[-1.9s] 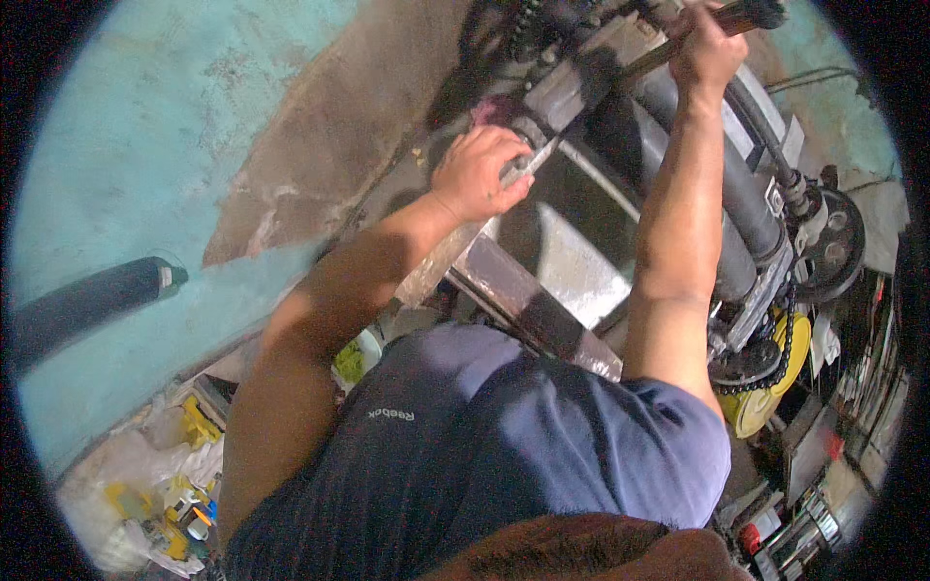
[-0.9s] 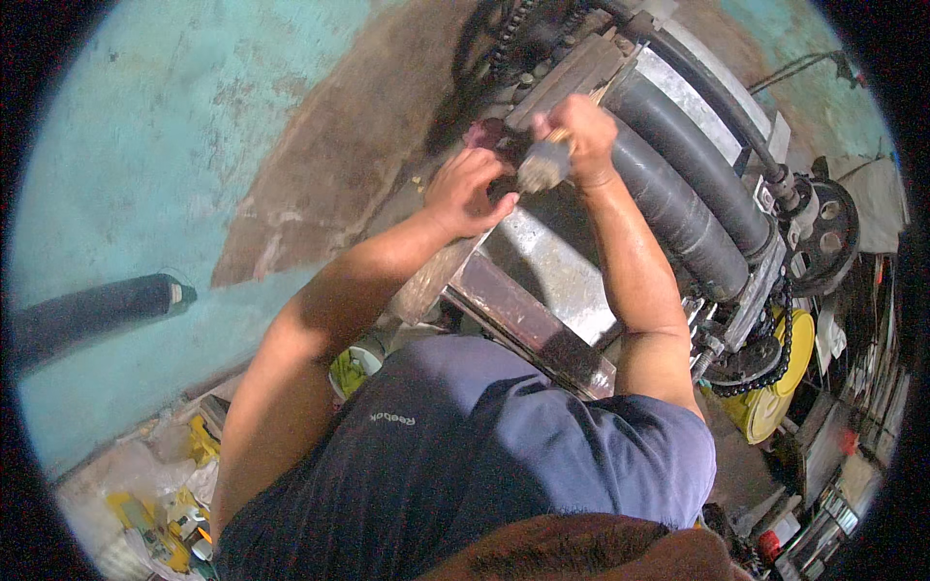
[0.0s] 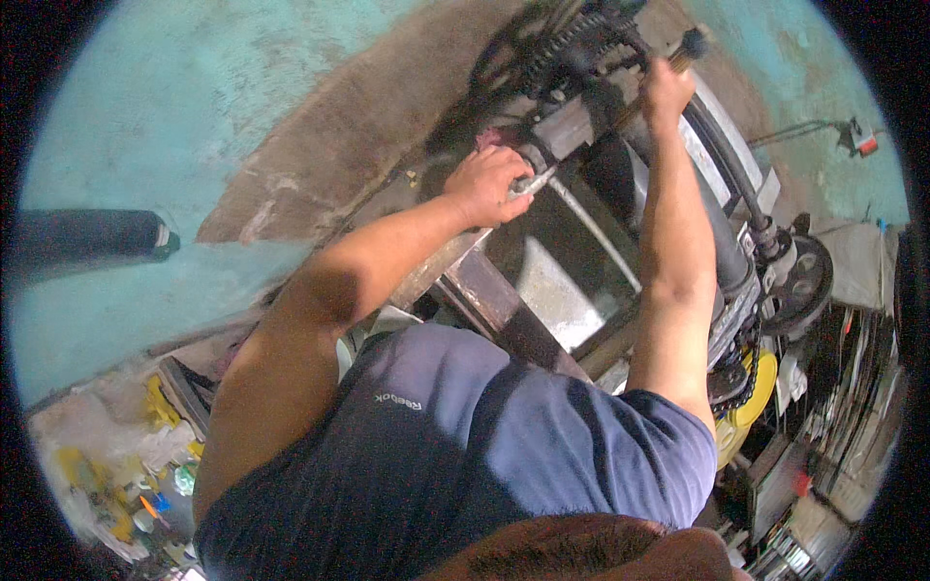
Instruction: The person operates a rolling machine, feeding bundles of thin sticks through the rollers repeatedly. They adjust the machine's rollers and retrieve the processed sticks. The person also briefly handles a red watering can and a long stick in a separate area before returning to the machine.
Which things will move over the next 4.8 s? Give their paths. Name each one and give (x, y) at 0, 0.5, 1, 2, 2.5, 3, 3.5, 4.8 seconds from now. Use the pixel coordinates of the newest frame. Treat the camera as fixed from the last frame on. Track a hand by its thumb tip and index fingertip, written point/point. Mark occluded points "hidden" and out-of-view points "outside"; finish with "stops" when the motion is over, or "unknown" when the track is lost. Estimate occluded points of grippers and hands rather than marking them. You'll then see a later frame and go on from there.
hand broom of thin sticks: (654, 84) (699, 53) (637, 123) (695, 111) (665, 82) (651, 55) (641, 69) (711, 218)
left hand: (525, 199)/(527, 174) (525, 201)/(525, 177) (537, 203)/(536, 175) (536, 201)/(536, 178) (611, 125)/(604, 99) (657, 108)/(661, 96) (641, 138)/(647, 124) (525, 174)/(535, 150)
right hand: (653, 59)/(657, 64) (685, 10)/(697, 18) (610, 108)/(623, 118) (700, 79)/(702, 86) (649, 72)/(659, 77) (630, 60)/(635, 50) (628, 84)/(627, 70) (707, 217)/(714, 216)

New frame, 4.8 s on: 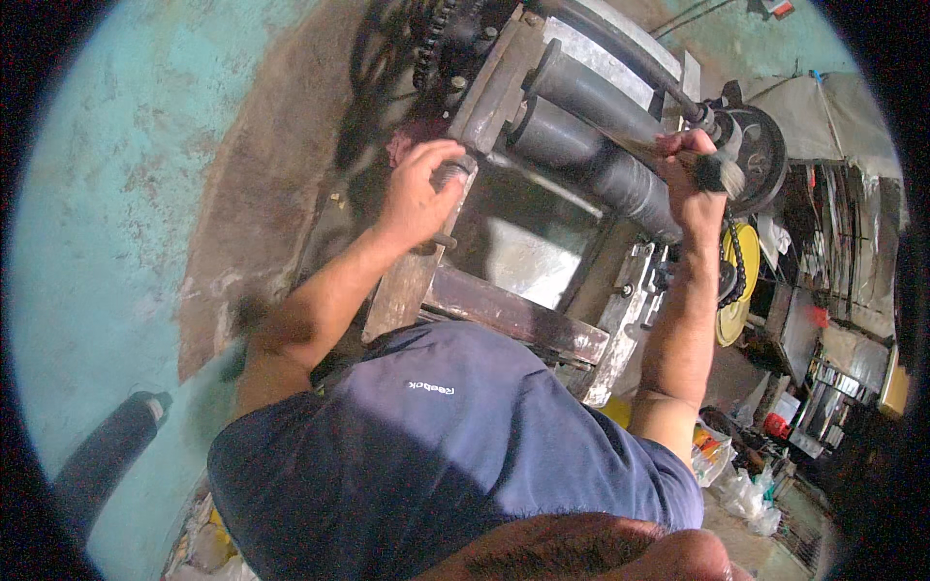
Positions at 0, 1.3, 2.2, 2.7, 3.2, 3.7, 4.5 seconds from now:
hand broom of thin sticks: (666, 157) (454, 197) (470, 203) (498, 197) (561, 192) (499, 195) (542, 211)
left hand: (459, 179)/(459, 150) (483, 218)/(469, 204) (441, 193)/(426, 157) (442, 195)/(427, 161) (485, 179)/(475, 146) (441, 197)/(427, 165) (443, 195)/(429, 163)
right hand: (661, 158)/(667, 153) (505, 272)/(492, 234) (467, 206)/(460, 213) (500, 199)/(495, 213) (559, 178)/(551, 182) (504, 176)/(487, 185) (541, 214)/(537, 219)

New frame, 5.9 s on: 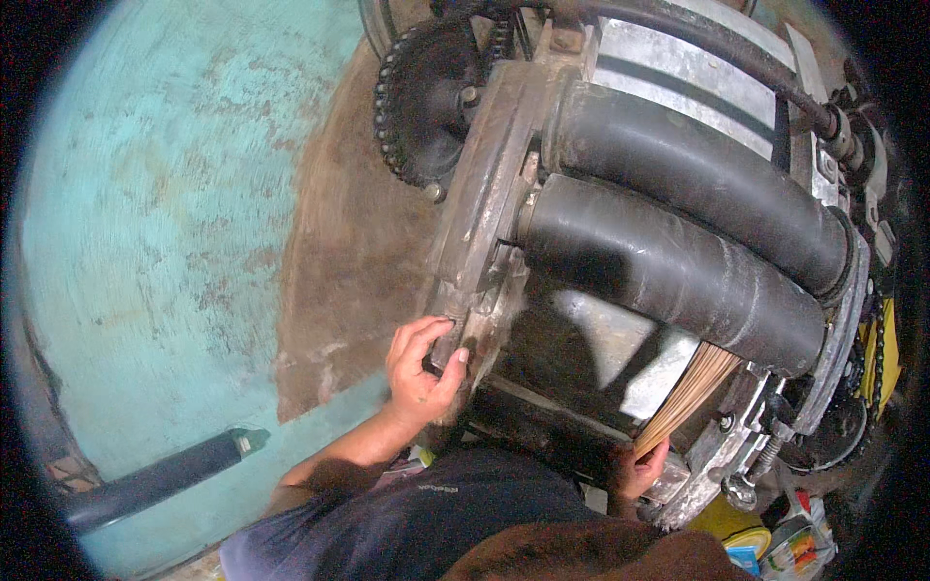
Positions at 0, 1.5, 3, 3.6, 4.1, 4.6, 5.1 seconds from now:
hand broom of thin sticks: (680, 404) (641, 341) (619, 282) (618, 306) (610, 319) (581, 328) (671, 372)
left hand: (459, 351)/(446, 323) (482, 357)/(468, 330) (519, 386)/(511, 359) (514, 387)/(509, 364) (505, 398)/(506, 367) (496, 387)/(495, 355) (496, 379)/(496, 349)
right hand: (630, 440)/(662, 424) (634, 352)/(635, 338) (606, 278)/(615, 294) (610, 343)/(608, 339) (603, 334)/(603, 328) (570, 343)/(573, 341) (664, 412)/(666, 416)

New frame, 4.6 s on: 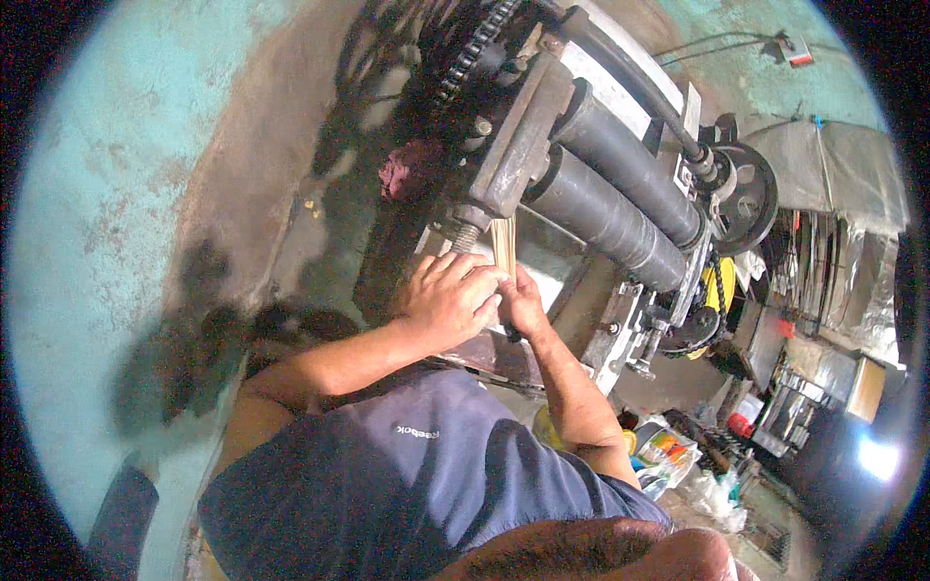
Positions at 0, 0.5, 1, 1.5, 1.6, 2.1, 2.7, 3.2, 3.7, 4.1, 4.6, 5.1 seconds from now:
hand broom of thin sticks: (506, 261) (566, 296) (521, 252) (511, 258) (531, 291) (532, 325) (573, 292) (581, 276) (606, 239) (621, 222) (641, 212) (625, 191)
left hand: (490, 304)/(493, 275) (489, 298)/(493, 270) (480, 285)/(482, 262) (470, 278)/(470, 260) (471, 277)/(471, 259) (497, 313)/(500, 280) (572, 289)/(567, 282) (582, 272)/(573, 264) (597, 200)/(593, 141) (597, 217)/(589, 201) (595, 204)/(582, 192) (584, 182)/(570, 170)
right hand: (501, 273)/(495, 273) (566, 325)/(564, 330) (533, 288)/(535, 280) (522, 301)/(522, 293) (540, 317)/(547, 316) (536, 387)/(541, 373) (573, 306)/(561, 300) (560, 299)/(570, 277) (591, 240)/(597, 222) (613, 228)/(615, 209) (637, 212)/(628, 193) (619, 177)/(612, 164)

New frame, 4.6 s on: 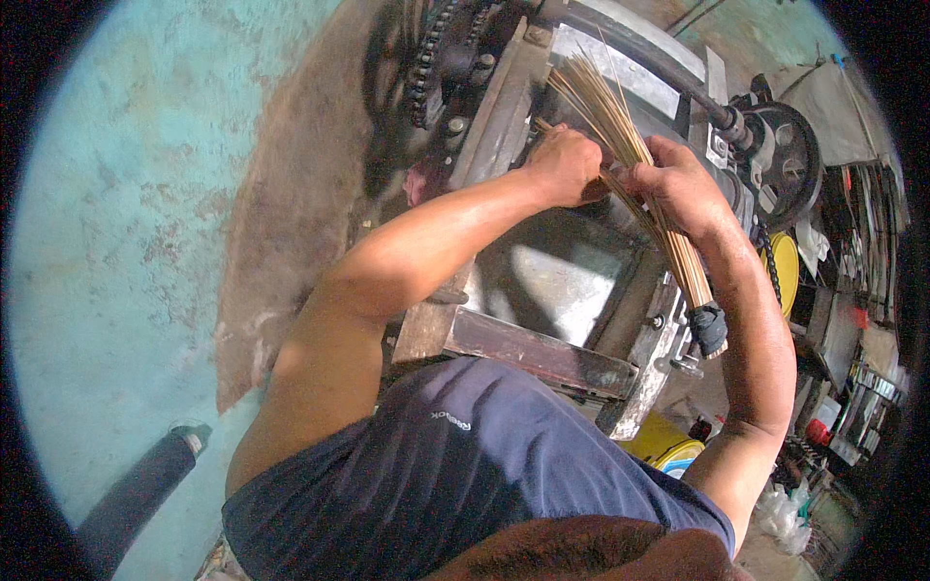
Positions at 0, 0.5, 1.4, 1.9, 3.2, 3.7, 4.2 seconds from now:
hand broom of thin sticks: (642, 182) (625, 164) (606, 112) (603, 107) (608, 109) (595, 100) (606, 126)
left hand: (598, 183)/(583, 173) (586, 163)/(570, 153) (596, 151)/(592, 147) (600, 146)/(598, 142) (593, 153)/(598, 143) (591, 167)/(586, 151) (593, 177)/(589, 148)
right hand: (624, 177)/(619, 162) (605, 146)/(604, 137) (672, 167)/(671, 144) (659, 161)/(663, 140) (641, 180)/(650, 158) (660, 165)/(665, 132) (652, 181)/(654, 155)

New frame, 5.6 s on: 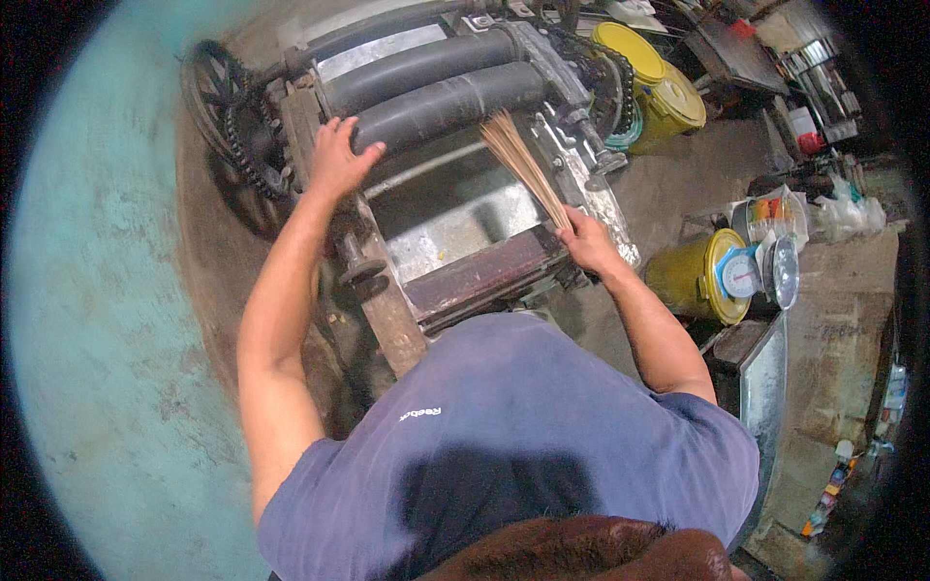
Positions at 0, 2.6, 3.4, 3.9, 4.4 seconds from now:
hand broom of thin sticks: (538, 186) hidden (662, 72) (523, 24) (449, 71)
left hand: (382, 150)/(357, 118) (346, 230)/(315, 228) (340, 224)/(311, 221) (343, 228)/(314, 226) (355, 226)/(323, 222)

